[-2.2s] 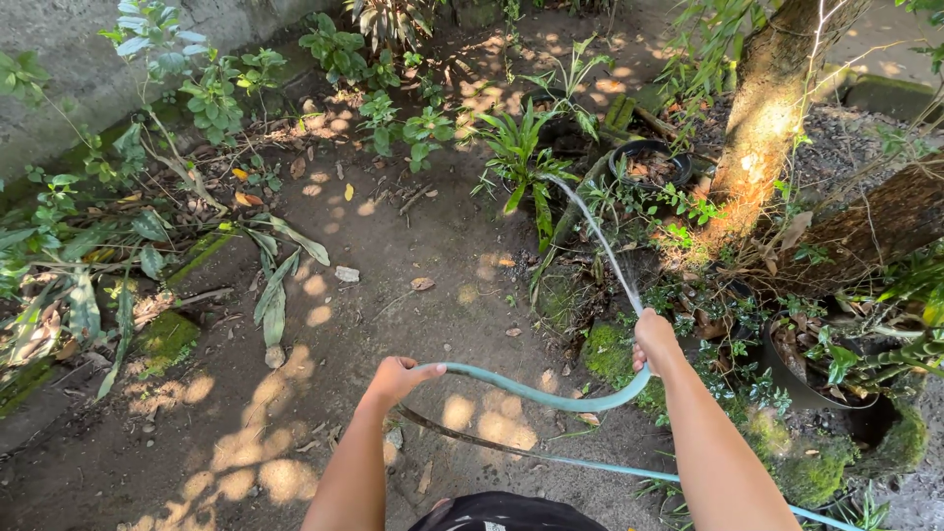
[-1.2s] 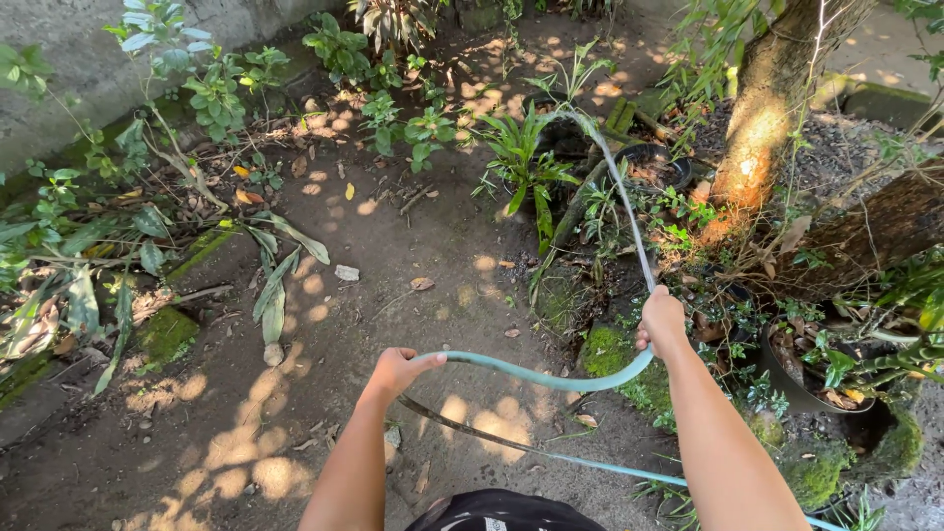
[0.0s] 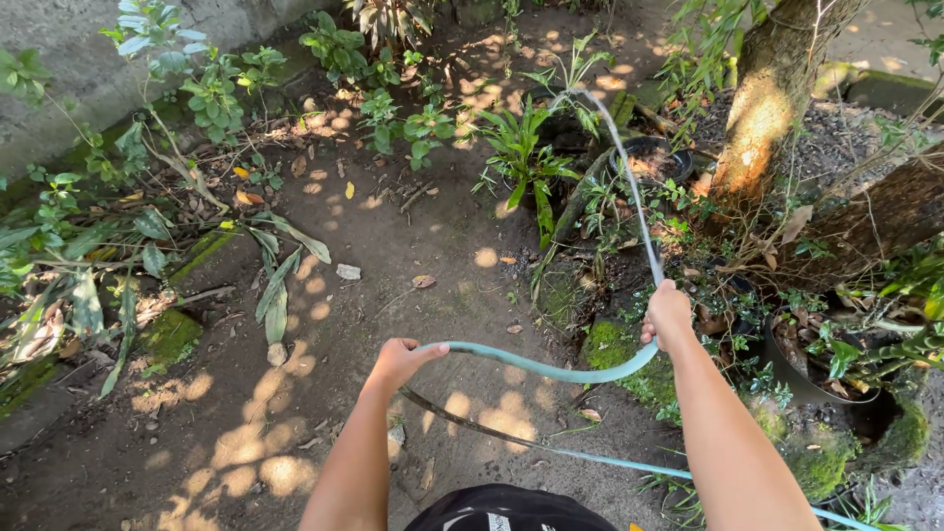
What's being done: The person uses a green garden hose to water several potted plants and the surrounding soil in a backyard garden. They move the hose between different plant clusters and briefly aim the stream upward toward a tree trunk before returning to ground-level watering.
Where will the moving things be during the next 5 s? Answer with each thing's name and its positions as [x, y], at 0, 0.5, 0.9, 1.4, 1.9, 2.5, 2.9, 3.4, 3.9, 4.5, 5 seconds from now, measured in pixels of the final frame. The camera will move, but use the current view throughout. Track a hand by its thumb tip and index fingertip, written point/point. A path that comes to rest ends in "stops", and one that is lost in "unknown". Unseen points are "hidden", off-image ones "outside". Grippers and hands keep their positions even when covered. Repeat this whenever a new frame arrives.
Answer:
green garden hose: [549, 370] [551, 376] [550, 375] [549, 376] [550, 375] [551, 376] [550, 376] [560, 375] [642, 303] [890, 67] outside
left hand: [449, 347]/[414, 365] [452, 353]/[413, 370] [452, 354]/[414, 371] [448, 348]/[410, 369] [445, 351]/[410, 365] [451, 349]/[412, 367] [446, 348]/[411, 366] [452, 344]/[418, 360] [530, 255]/[473, 259] [674, 9]/[612, 57] outside
right hand: [667, 292]/[646, 308] [670, 298]/[651, 313] [672, 297]/[651, 313] [669, 298]/[648, 315] [668, 297]/[649, 314] [669, 297]/[649, 313] [669, 297]/[648, 313] [684, 297]/[662, 314] [849, 232]/[827, 254] outside unknown

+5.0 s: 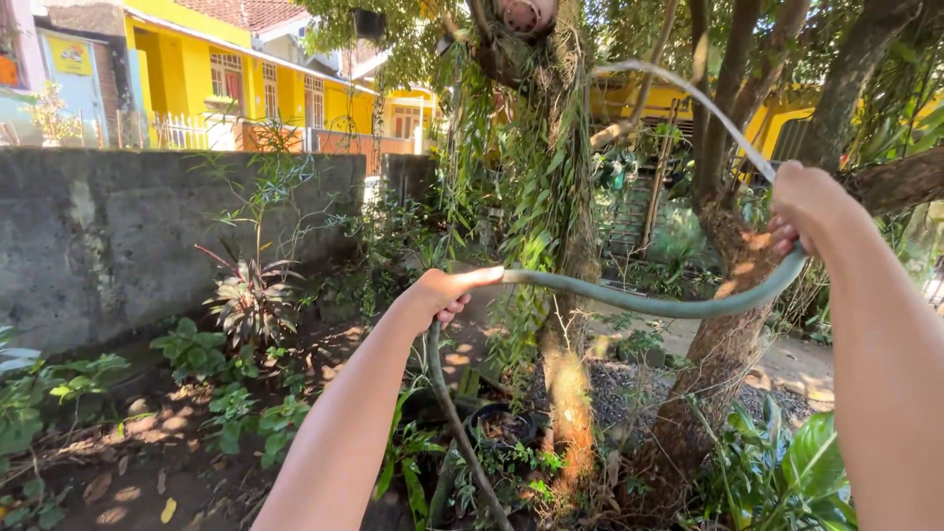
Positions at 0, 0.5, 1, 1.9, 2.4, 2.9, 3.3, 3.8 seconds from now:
green garden hose: [634, 302] [645, 274] [645, 271] [650, 275] [647, 271] [641, 261] [640, 253] [635, 253]
left hand: [503, 273]/[470, 298] [516, 242]/[480, 270] [517, 237]/[488, 261] [516, 237]/[485, 263] [513, 235]/[482, 259] [507, 230]/[469, 260] stops
right hand: [788, 182]/[765, 216] [817, 152]/[800, 176] [807, 163]/[785, 192] [814, 176]/[807, 185] [811, 157]/[790, 179] [804, 112]/[781, 146] [823, 97]/[795, 132] [805, 93]/[781, 144]

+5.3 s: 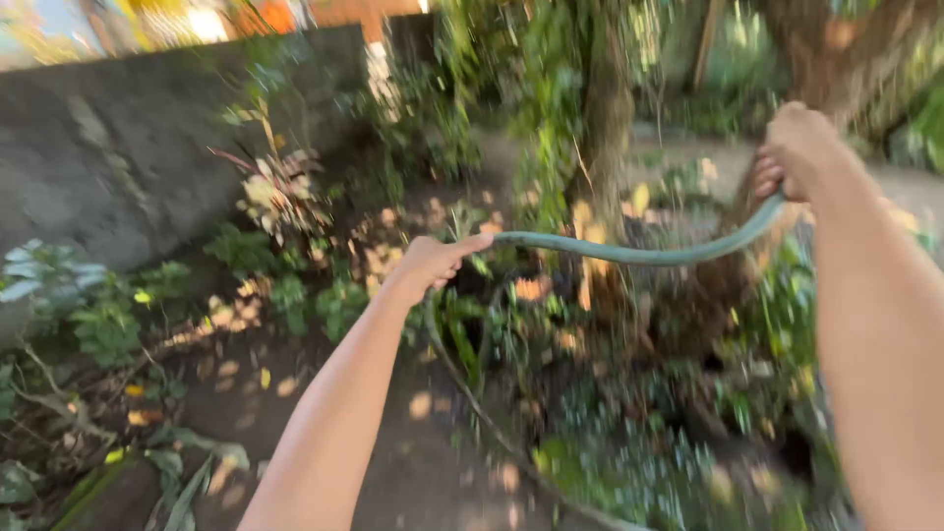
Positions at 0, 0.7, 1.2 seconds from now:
green garden hose: [619, 254] outside outside
left hand: [489, 237]/[455, 266] [476, 509]/[438, 522] [499, 507]/[464, 514]
right hand: [791, 120]/[779, 137] [711, 468]/[694, 496] [756, 479]/[744, 500]

